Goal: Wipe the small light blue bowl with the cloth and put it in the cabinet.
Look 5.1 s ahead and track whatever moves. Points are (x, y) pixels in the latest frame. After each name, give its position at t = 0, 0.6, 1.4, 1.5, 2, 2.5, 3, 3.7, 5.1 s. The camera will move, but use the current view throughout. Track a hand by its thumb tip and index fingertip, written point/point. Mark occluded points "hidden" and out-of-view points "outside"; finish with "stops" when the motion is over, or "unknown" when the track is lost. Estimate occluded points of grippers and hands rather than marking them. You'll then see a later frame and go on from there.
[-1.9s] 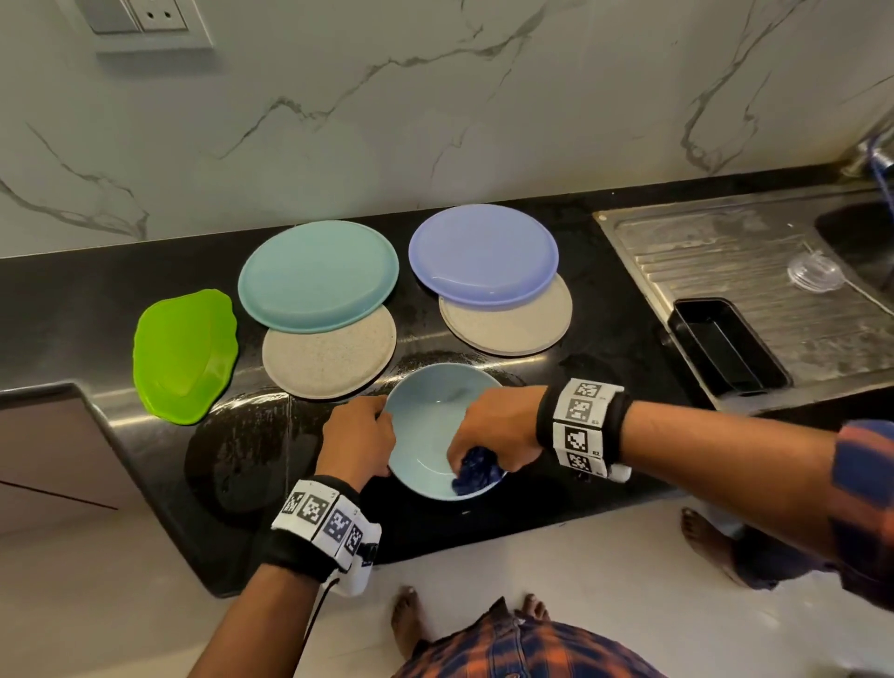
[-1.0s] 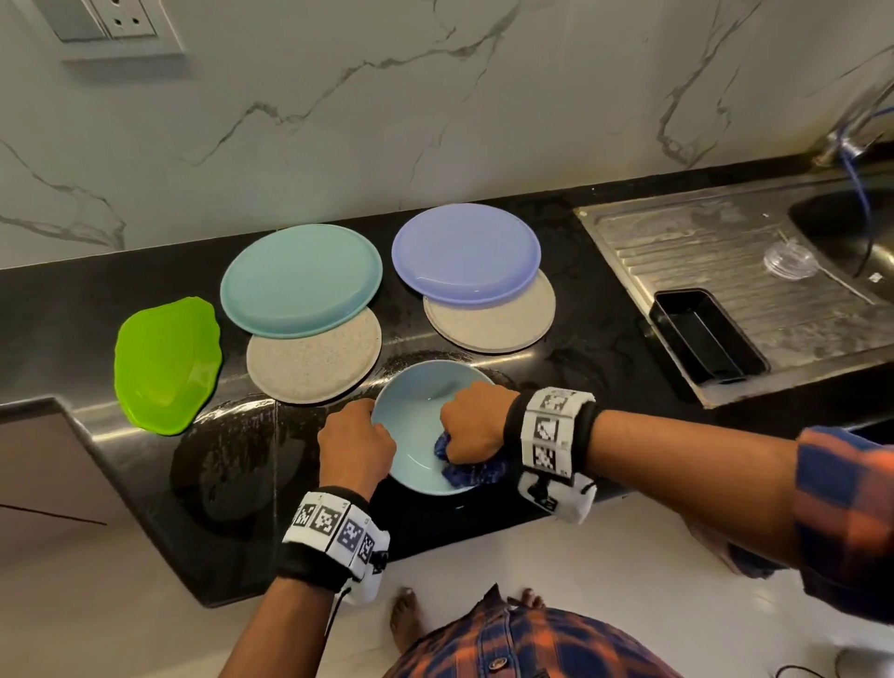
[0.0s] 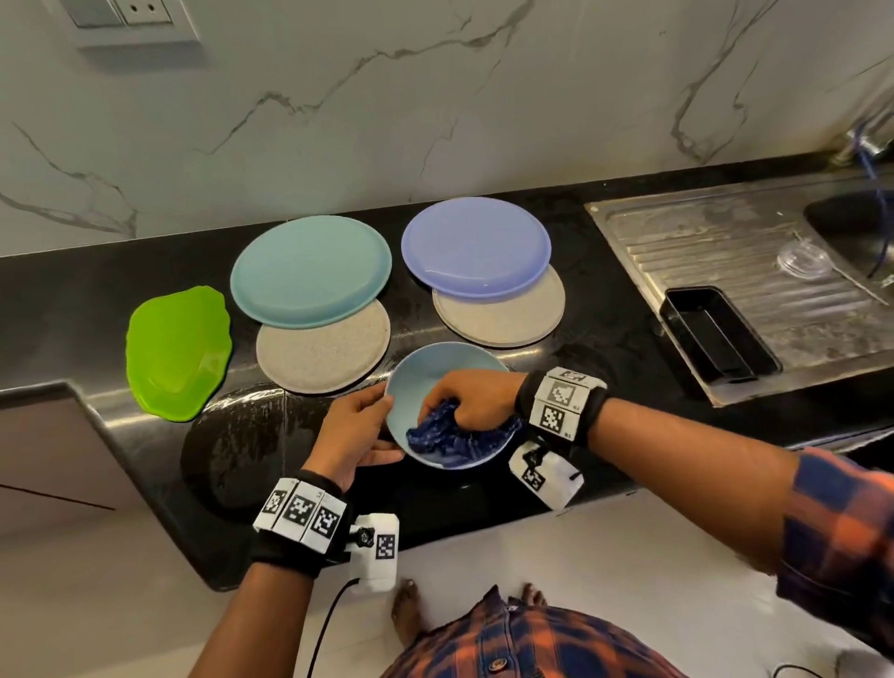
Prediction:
small light blue bowl: (451, 403) (451, 413) (442, 406) (443, 405) (447, 409) (449, 391) (458, 420) (458, 410) (521, 408)
dark blue checked cloth: (454, 436) (484, 442) (452, 399) (460, 415) (452, 384) (420, 428) (451, 408) (466, 449) (733, 338)
left hand: (390, 396)/(400, 386) (393, 393)/(405, 379) (392, 421)/(387, 393) (392, 420)/(387, 393) (389, 389)/(397, 395) (379, 368)/(407, 387) (400, 412)/(408, 400) (406, 421)/(401, 395) (469, 405)/(462, 378)
right hand: (467, 416)/(422, 427) (492, 414)/(461, 442) (463, 400)/(466, 397) (468, 413)/(478, 408) (461, 371)/(455, 381) (427, 417)/(396, 408) (470, 405)/(434, 403) (455, 434)/(468, 441) (680, 304)/(674, 272)

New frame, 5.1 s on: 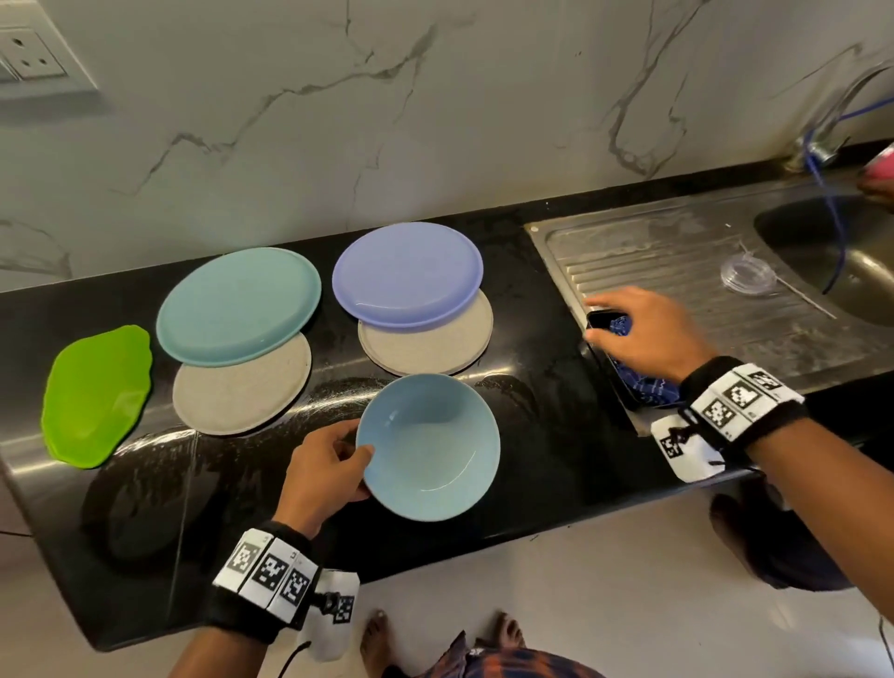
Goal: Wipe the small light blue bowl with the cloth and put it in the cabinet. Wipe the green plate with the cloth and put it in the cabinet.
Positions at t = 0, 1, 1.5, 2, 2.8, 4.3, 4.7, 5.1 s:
small light blue bowl: (427, 446) hidden hidden outside outside hidden hidden hidden
left hand: (369, 445)/(367, 417) outside unknown

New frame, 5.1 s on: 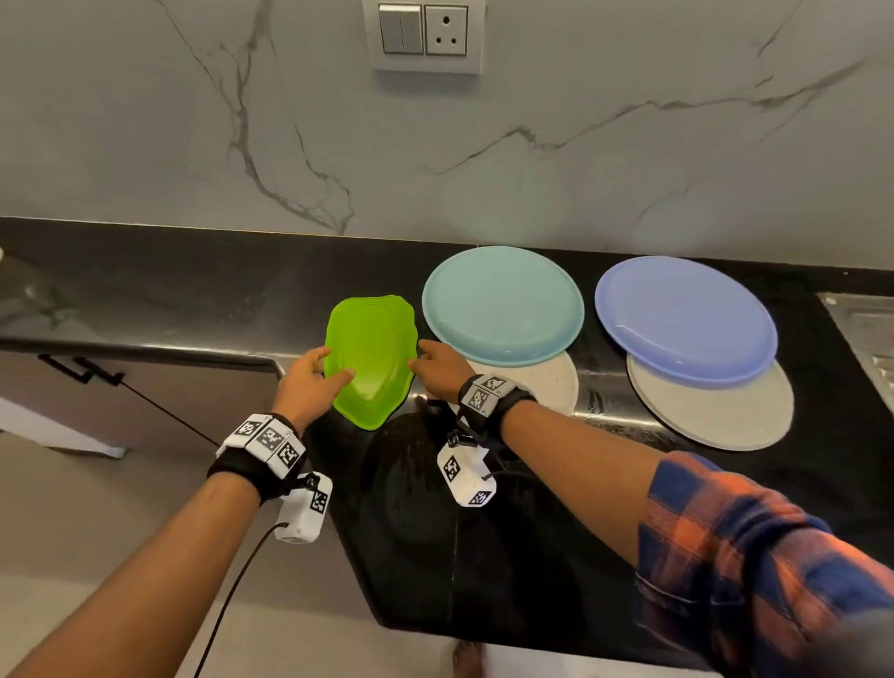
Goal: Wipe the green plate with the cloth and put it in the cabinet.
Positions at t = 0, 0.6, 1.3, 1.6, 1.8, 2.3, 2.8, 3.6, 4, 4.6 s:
dark blue checked cloth: outside outside outside outside outside outside outside outside (793, 547) (723, 480)
green leaf-shaped plate: (372, 358) (384, 378) (674, 522) (719, 537) (723, 540) (719, 535) (738, 541) (750, 569) (742, 566) (733, 564)
left hand: (353, 372)/(331, 352) (358, 412)/(331, 370) (638, 514)/(638, 506) (674, 530)/(666, 521) (676, 533)/(665, 524) (687, 535)/(657, 490) (774, 625)/(690, 503) (785, 661)/(668, 502) (784, 669)/(657, 505) (759, 660)/(659, 507)
right hand: (412, 365)/(409, 369) (411, 379)/(405, 363) (723, 537)/(708, 510) (779, 549)/(765, 532) (800, 547)/(789, 541) outside outside outside (825, 588)/(770, 522) (738, 496)/(711, 458)

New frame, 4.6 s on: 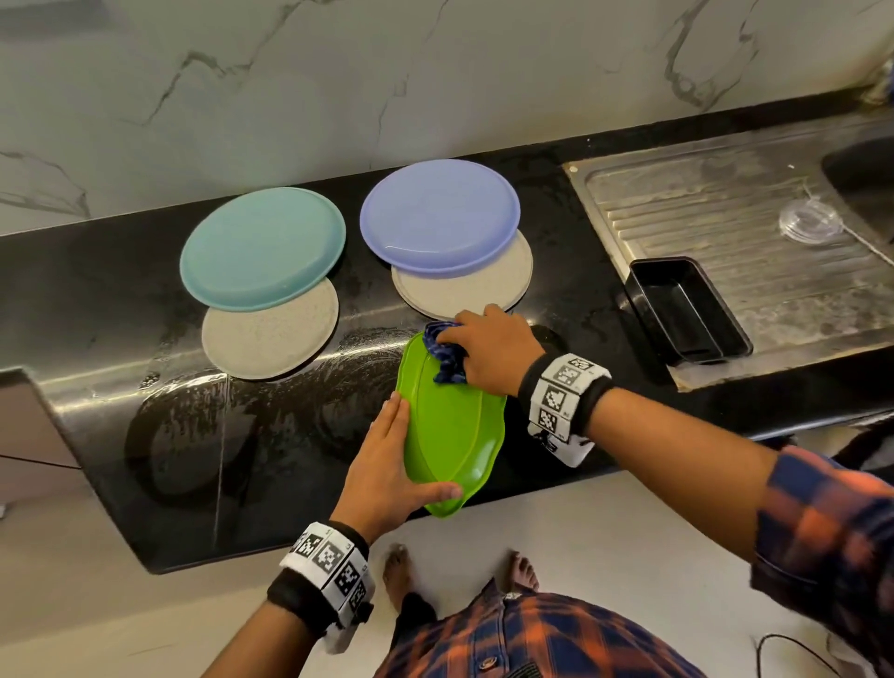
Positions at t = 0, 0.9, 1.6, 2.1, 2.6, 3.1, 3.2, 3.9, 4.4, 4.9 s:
dark blue checked cloth: (446, 352) (445, 424) (398, 422) (398, 422) (442, 350) (479, 407) (476, 411) (410, 372) (448, 423) (459, 434)
green leaf-shaped plate: (450, 419) (447, 416) (450, 419) (450, 418) (451, 418) (456, 419) (454, 421) (419, 404) stops
left hand: (463, 487)/(399, 393) (463, 489)/(410, 414) (463, 483)/(427, 461) (461, 482)/(423, 463) (465, 485)/(423, 464) (464, 497)/(426, 460) (464, 503)/(426, 462) (379, 436)/(378, 337) (381, 440)/(382, 350) (382, 441)/(382, 347)
right hand: (459, 363)/(440, 336) (467, 427)/(432, 419) (419, 429)/(392, 426) (418, 432)/(391, 420) (458, 353)/(441, 333) (481, 432)/(491, 386) (478, 437)/(484, 389) (437, 388)/(400, 362) (460, 434)/(441, 403) (464, 453)/(452, 414)

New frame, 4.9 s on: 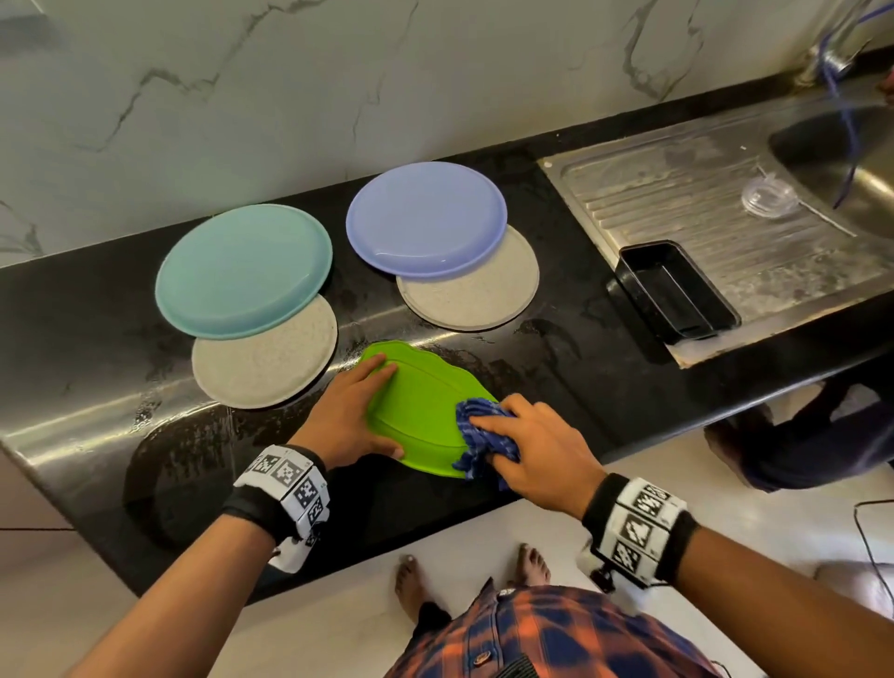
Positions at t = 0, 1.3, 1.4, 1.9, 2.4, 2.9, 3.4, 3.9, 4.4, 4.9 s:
dark blue checked cloth: (483, 436) (420, 428) (430, 425) (405, 403) (387, 357) (492, 422) (485, 456) (501, 411) (501, 395) (476, 397)
green leaf-shaped plate: (430, 408) (428, 411) (430, 409) (427, 412) (430, 414) (421, 408) (423, 405) (428, 405) (432, 407) (417, 427)
left hand: (403, 454)/(389, 359) (401, 453)/(363, 354) (402, 450)/(365, 382) (415, 450)/(373, 414) (416, 452)/(373, 425) (416, 452)/(373, 431) (416, 453)/(371, 422) (441, 473)/(410, 463) (438, 444)/(442, 381) (428, 451)/(413, 389)
right hand: (491, 455)/(472, 417) (443, 429)/(405, 422) (457, 428)/(416, 422) (423, 399)/(386, 393) (388, 354)/(367, 341) (488, 428)/(477, 392) (488, 473)/(480, 443) (518, 422)/(491, 403) (506, 406)/(485, 398) (478, 408)/(472, 374)

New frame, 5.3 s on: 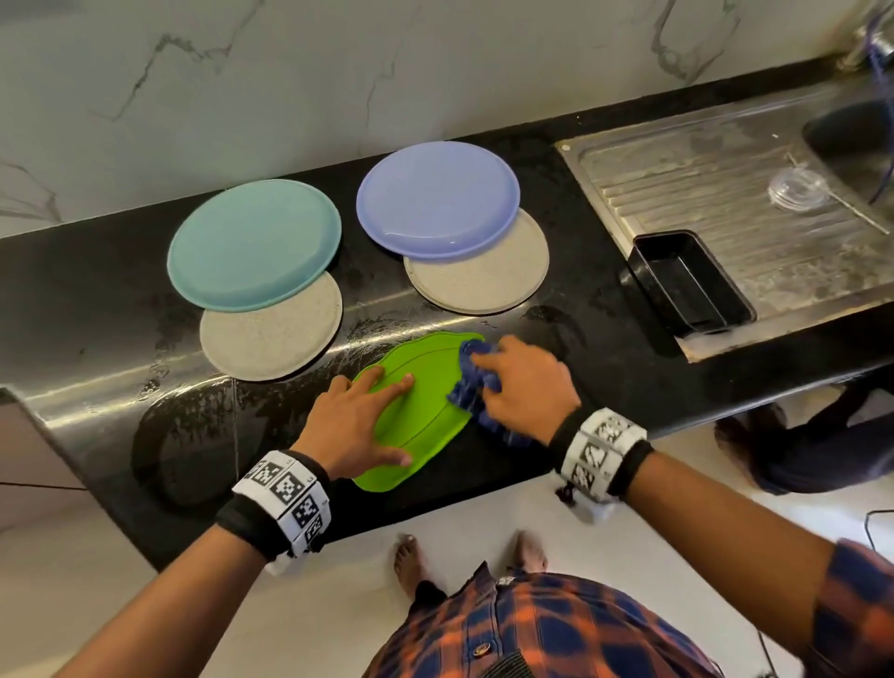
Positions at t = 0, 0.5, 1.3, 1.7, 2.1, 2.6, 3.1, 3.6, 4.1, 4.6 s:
dark blue checked cloth: (478, 383) (429, 417) (392, 426) (364, 399) (356, 385) (443, 358) (466, 381) (377, 349) (402, 440) (379, 387)
green leaf-shaped plate: (416, 407) (417, 408) (412, 409) (412, 408) (404, 406) (411, 414) (411, 427) (387, 418) (384, 401) (381, 402)
left hand: (413, 461)/(412, 371) (411, 461)/(384, 363) (392, 488)/(349, 395) (393, 488)/(354, 411) (392, 485)/(365, 443) (395, 479)/(369, 430) (393, 485)/(372, 426) (368, 494)/(383, 406) (367, 491)/(368, 398) (368, 488)/(337, 390)
right hand: (488, 388)/(476, 365) (442, 428)/(421, 405) (404, 444)/(394, 422) (375, 419)/(363, 389) (367, 407)/(356, 384) (450, 361)/(432, 342) (465, 405)/(472, 361) (399, 353)/(361, 339) (399, 458)/(407, 409) (396, 404)/(378, 380)

